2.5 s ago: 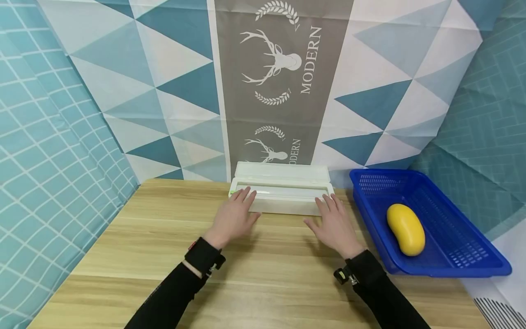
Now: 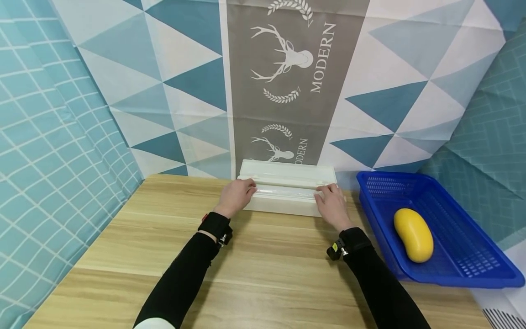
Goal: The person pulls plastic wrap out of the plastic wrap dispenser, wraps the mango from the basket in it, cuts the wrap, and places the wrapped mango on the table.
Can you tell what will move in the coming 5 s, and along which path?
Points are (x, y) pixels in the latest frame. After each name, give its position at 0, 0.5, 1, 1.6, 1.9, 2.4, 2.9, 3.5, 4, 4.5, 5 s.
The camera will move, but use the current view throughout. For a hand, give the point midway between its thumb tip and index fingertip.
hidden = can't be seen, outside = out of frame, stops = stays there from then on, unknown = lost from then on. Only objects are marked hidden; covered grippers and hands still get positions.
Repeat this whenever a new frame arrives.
left hand: (251, 189) (250, 187) (251, 186) (248, 184) (249, 186) (248, 186) (246, 185) (244, 180) stops
right hand: (312, 193) (314, 193) (315, 192) (318, 192) (318, 192) (317, 190) (317, 190) (319, 189) (320, 187) stops

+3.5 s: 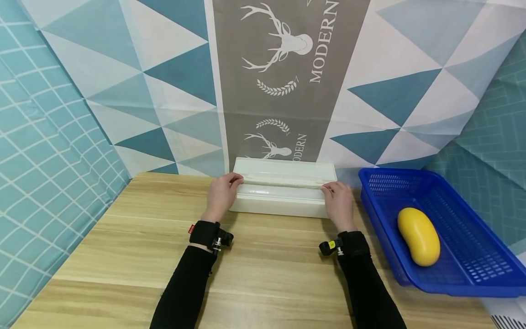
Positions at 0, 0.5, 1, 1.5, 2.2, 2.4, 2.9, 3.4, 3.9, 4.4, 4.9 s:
left hand: (237, 180) (236, 179) (236, 181) (236, 179) (235, 177) (234, 177) (234, 176) (233, 175) (232, 172) (232, 171) (229, 169)
right hand: (319, 189) (320, 187) (320, 186) (322, 185) (324, 184) (324, 183) (326, 182) (328, 181) (330, 179) (332, 178) (334, 176)

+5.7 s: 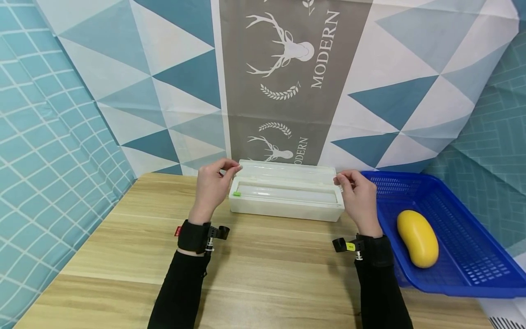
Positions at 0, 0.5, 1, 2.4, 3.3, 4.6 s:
right hand: (336, 176) (338, 175) (340, 174) (347, 173) (349, 173) (350, 180)

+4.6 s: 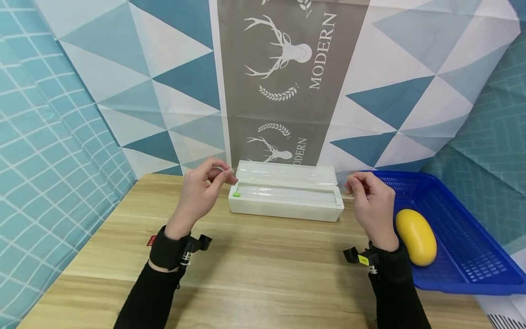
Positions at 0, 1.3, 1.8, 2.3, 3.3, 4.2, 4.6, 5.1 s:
clear plastic wrap sheet: (288, 186) (289, 199) (287, 209) (285, 225) (286, 242) (285, 248) stops
left hand: (224, 173) (221, 191) (219, 210) (220, 235) (224, 276) (223, 287) (221, 296) (220, 299)
right hand: (347, 180) (346, 202) (343, 218) (339, 244) (327, 277) (325, 291) (324, 295) (332, 302)

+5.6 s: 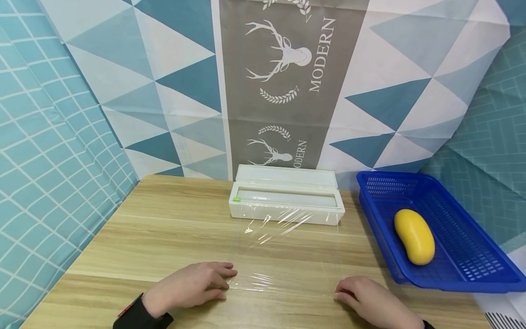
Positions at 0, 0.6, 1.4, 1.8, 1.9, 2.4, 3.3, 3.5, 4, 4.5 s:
yellow mango: (415, 236) (415, 236) (415, 236) (415, 236) (415, 238) (420, 233) (335, 222) (309, 234) (283, 247) (286, 247)
right hand: (333, 302) (352, 282) (400, 211) (399, 216) (404, 220) (412, 219) (328, 214) (300, 229) (275, 246) (276, 249)

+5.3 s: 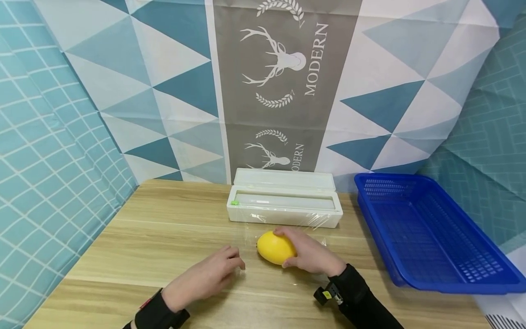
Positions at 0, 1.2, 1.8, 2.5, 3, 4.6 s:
clear plastic wrap sheet: (282, 254) (285, 241) (285, 240) (286, 241) (286, 243) (286, 236)
left hand: (233, 275) (263, 233) (268, 230) (274, 247) (275, 247) (274, 242)
right hand: (274, 251) (274, 253) (272, 254) (275, 253) (310, 254) (301, 235)

